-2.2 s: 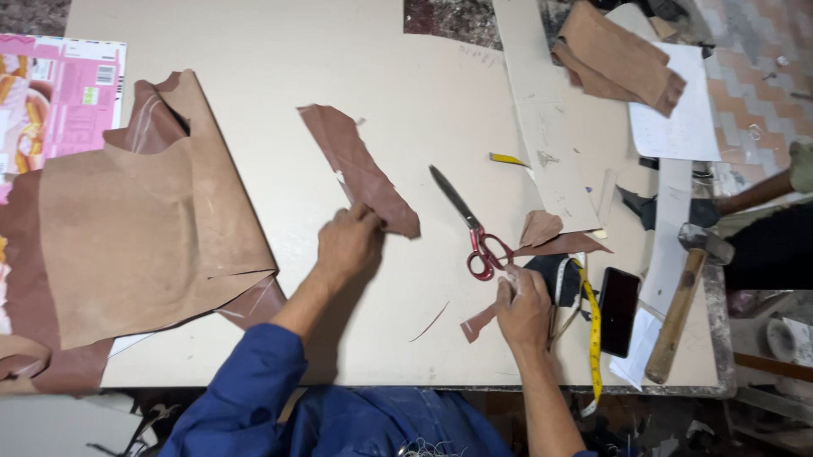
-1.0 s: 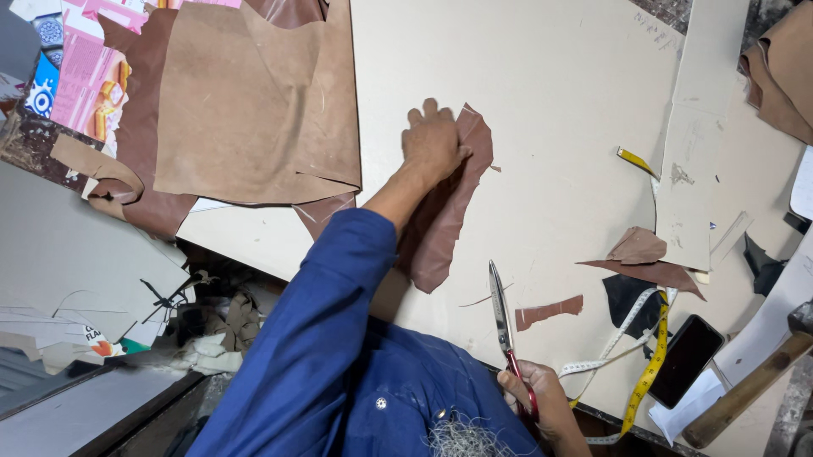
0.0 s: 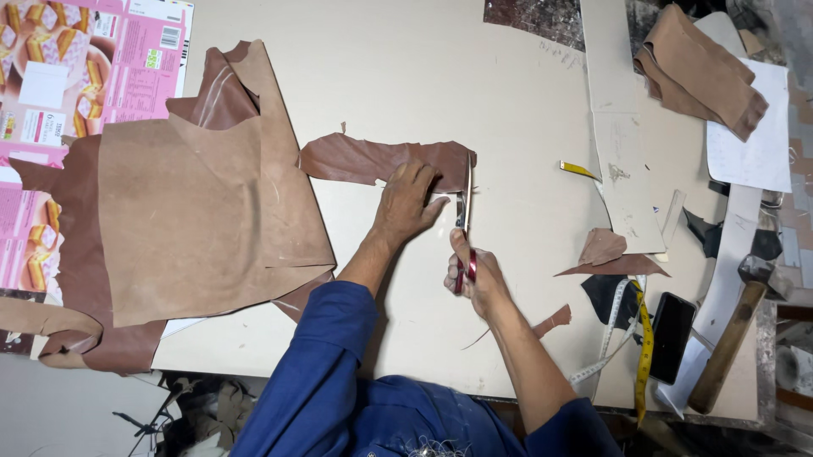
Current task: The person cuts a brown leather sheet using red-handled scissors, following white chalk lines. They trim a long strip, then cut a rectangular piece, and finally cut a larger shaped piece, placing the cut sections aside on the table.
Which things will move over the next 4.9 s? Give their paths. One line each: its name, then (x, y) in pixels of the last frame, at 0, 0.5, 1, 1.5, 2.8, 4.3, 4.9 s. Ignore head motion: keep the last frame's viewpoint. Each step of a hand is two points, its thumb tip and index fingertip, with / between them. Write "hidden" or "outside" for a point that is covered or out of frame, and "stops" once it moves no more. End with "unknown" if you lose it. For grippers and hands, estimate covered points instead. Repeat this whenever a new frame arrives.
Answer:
red-handled scissors: (462, 228) (466, 207) (502, 367) (474, 348) (458, 271) (517, 230) (521, 228)
wide brown leather strip: (387, 163) (389, 162) (397, 228) (402, 239) (417, 267) (392, 275) (632, 138)
left hand: (449, 196)/(441, 172) (446, 191)/(451, 185) (417, 288)/(421, 290) (427, 316)/(425, 300) (407, 345)/(420, 306) (433, 277)/(429, 269) (456, 251)/(440, 230)
right hand: (459, 232)/(457, 265) (464, 218)/(464, 251) (517, 375)/(524, 409) (472, 366)/(486, 389) (456, 288)/(467, 313) (499, 273)/(516, 256) (700, 107)/(690, 105)

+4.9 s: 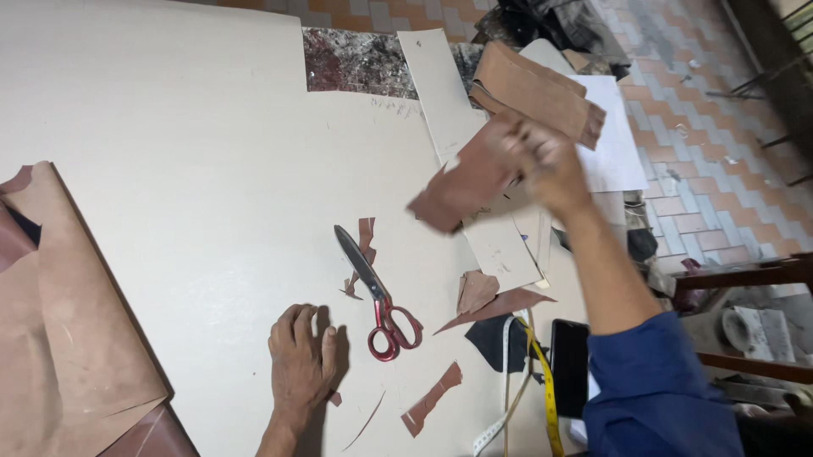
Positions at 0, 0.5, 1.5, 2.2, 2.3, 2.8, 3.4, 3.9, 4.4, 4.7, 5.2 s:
red-handled scissors: (379, 294) (379, 294) (372, 313) (436, 250) stops
wide brown leather strip: (467, 178) (484, 117) stops
large chalk-marked brown leather hide: (76, 305) (76, 305) (76, 305) (76, 305) (76, 305) (95, 335) (85, 336) (85, 336) (85, 336) (85, 336) (215, 325)
tan suede-backed leather panel: (23, 355) (23, 355) (23, 355) (23, 355) (23, 355) (44, 354) (296, 274) (367, 302) (389, 355) (402, 333) (402, 333)
bunch of tan and brown leather scraps: (488, 300) (473, 305) outside hidden hidden hidden hidden hidden hidden hidden hidden
jagged brown leather offcut: (363, 248) (363, 248) (367, 230) hidden hidden hidden hidden hidden hidden hidden hidden
left hand: (329, 329)/(309, 310) (351, 299)/(340, 254) (430, 443)/(420, 394) outside outside outside (243, 391)/(252, 365) outside outside outside (49, 403)/outside
right hand: (509, 142)/(503, 140) (488, 319)/(464, 271) (372, 286)/(374, 259) outside outside (238, 294)/(245, 270) (379, 296)/(384, 275) (471, 309)/(478, 299) (386, 261)/(409, 251) (254, 309)/(271, 306) (439, 340)/(467, 339)

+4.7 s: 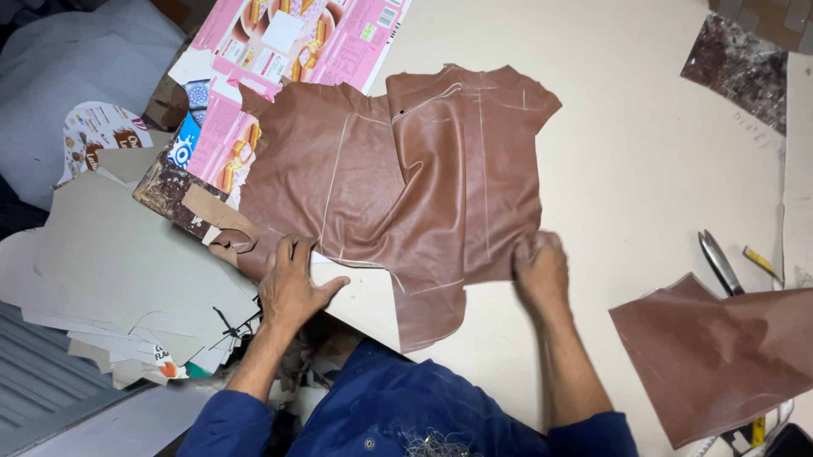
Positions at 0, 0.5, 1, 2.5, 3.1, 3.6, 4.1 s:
large chalk-marked brown leather hide: (400, 184) (485, 232) (508, 225) (446, 224) stops
tan suede-backed leather panel: (718, 355) (718, 355) (718, 355) (709, 380) (608, 259) (569, 259) (476, 278)
left hand: (341, 279)/(312, 239) (375, 217)/(347, 191) (388, 144)/(389, 132) (597, 276)/(595, 218) (382, 176)/(354, 132) (520, 347)/(511, 297) (435, 273)/(438, 265)
right hand: (530, 239)/(536, 245) (650, 365)/(673, 383) (484, 358)/(488, 328) (713, 315)/(705, 308) (735, 278)/(728, 274) (667, 295)/(668, 279) (447, 311)/(472, 265)

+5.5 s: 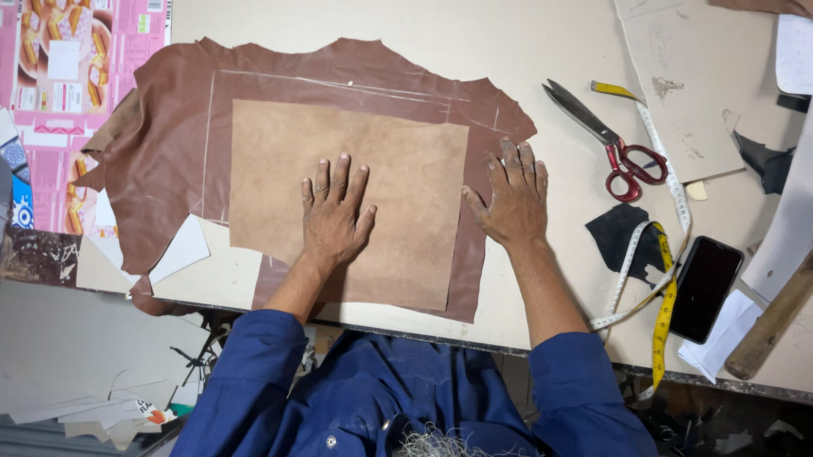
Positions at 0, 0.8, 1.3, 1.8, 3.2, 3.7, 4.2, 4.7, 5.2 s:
red-handled scissors: (611, 141) (611, 141) (611, 141) (611, 141) (611, 141) (607, 147) (498, 414) (460, 374) (465, 371)
tan suede-backed leather panel: (349, 201) (374, 185) (363, 190) (359, 189) (358, 173) stops
left hand: (375, 206)/(366, 161) (280, 198)/(264, 161) (273, 191)/(268, 149) (278, 191)/(264, 140) (269, 178)/(250, 138) (310, 190)/(307, 161) (420, 231)/(416, 184) stops
right hand: (461, 187)/(483, 150) (461, 190)/(487, 149) (458, 194)/(482, 155) (458, 189)/(485, 146) (582, 179)/(600, 145) (602, 187)/(622, 178) (474, 455)/outside (442, 404)/(445, 411) (448, 394)/(448, 410)

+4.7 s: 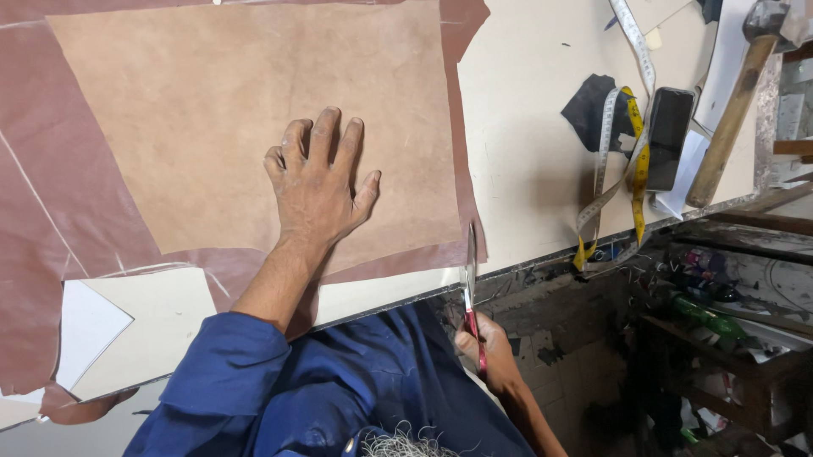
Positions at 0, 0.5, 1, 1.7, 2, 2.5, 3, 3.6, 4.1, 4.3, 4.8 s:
red-handled scissors: (469, 302) (471, 297) (467, 262) (461, 208) (458, 185) (453, 141) (450, 110) (437, 78) (486, 173) (500, 201) (528, 256)
large chalk-marked brown leather hide: (178, 140) (178, 140) (178, 140) (178, 140) (178, 140) (178, 140) (178, 140) (178, 140) (178, 140) (178, 140) (265, 164)
left hand: (373, 179)/(354, 124) (373, 177)/(355, 124) (373, 175)/(356, 124) (373, 175)/(355, 123) (373, 175)/(355, 124) (373, 175)/(356, 122) (372, 174)/(356, 122) (373, 173)/(354, 118) (353, 166)/(333, 121) (348, 205)/(334, 191) (445, 270)/(429, 260)
right hand: (460, 335)/(459, 337) (459, 322)/(463, 336) (454, 287)/(455, 303) (448, 238)/(451, 259) (444, 213)/(453, 240) (443, 173)/(451, 207) (437, 146)/(452, 184) (440, 114)/(446, 150) (350, 74)/(363, 93) (361, 137)/(376, 145) (559, 209)/(566, 227)

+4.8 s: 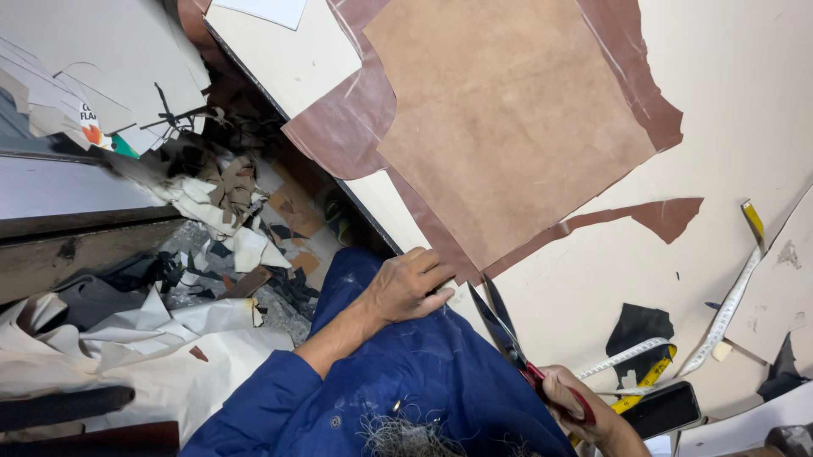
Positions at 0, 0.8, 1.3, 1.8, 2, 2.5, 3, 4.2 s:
red-handled scissors: (512, 350) (504, 303) (487, 276) (469, 250) (469, 248) (446, 221) (427, 208) (603, 281)
large chalk-marked brown leather hide: (483, 95) (478, 104) (482, 104) (477, 101) (475, 93) (473, 95) (482, 65) (472, 29)
left hand: (448, 292)/(451, 272) (455, 283)/(462, 272) (459, 284)/(467, 276) (453, 287)/(460, 278) (449, 285)/(458, 276) (454, 287)/(462, 279) (415, 269)/(422, 261) (477, 187)/(494, 132)
right hand: (545, 371)/(526, 392) (506, 336)/(525, 350) (494, 311)/(514, 325) (474, 280)/(486, 296) (468, 277)/(482, 292) (446, 247)/(463, 265) (423, 242)/(461, 251) (578, 305)/(574, 317)

